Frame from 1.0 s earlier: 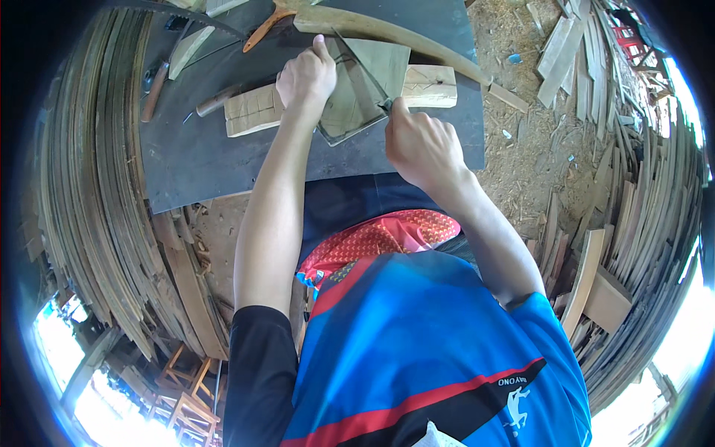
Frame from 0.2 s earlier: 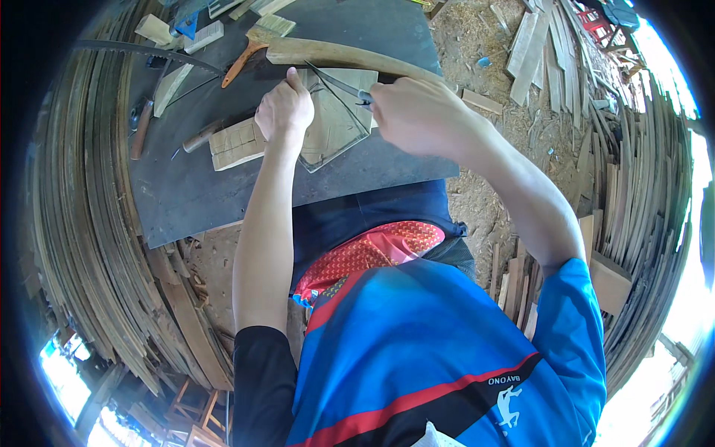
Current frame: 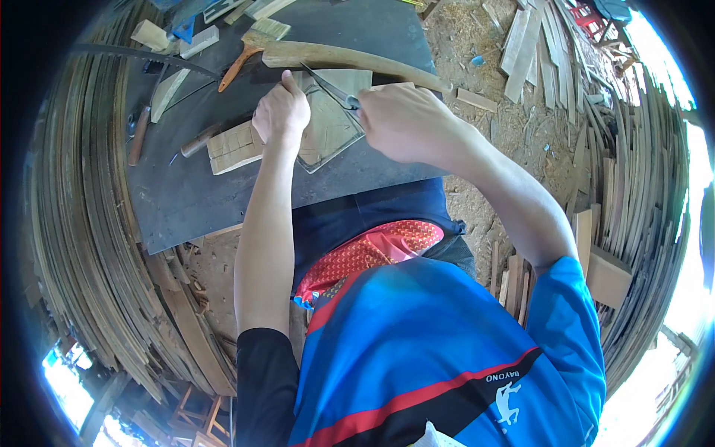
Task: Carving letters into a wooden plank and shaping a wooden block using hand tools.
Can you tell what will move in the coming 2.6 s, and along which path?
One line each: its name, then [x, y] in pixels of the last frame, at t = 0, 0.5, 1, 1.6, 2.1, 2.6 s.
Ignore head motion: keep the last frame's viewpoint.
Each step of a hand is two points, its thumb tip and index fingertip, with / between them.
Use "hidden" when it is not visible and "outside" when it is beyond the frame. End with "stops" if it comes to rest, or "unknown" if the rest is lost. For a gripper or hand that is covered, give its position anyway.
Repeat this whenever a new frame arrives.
small hand saw with dark blade and blue handle: [338, 94] [319, 47] [440, 80] [381, 58] [401, 55] [384, 32]
long curved wooden piece: [355, 59] [355, 59] [355, 59] [355, 59] [355, 59] [355, 25]
right hand: [370, 121]/[385, 121] [350, 91]/[361, 88] [483, 91]/[486, 92] [429, 61]/[432, 65] [442, 61]/[449, 62] [418, 33]/[425, 37]

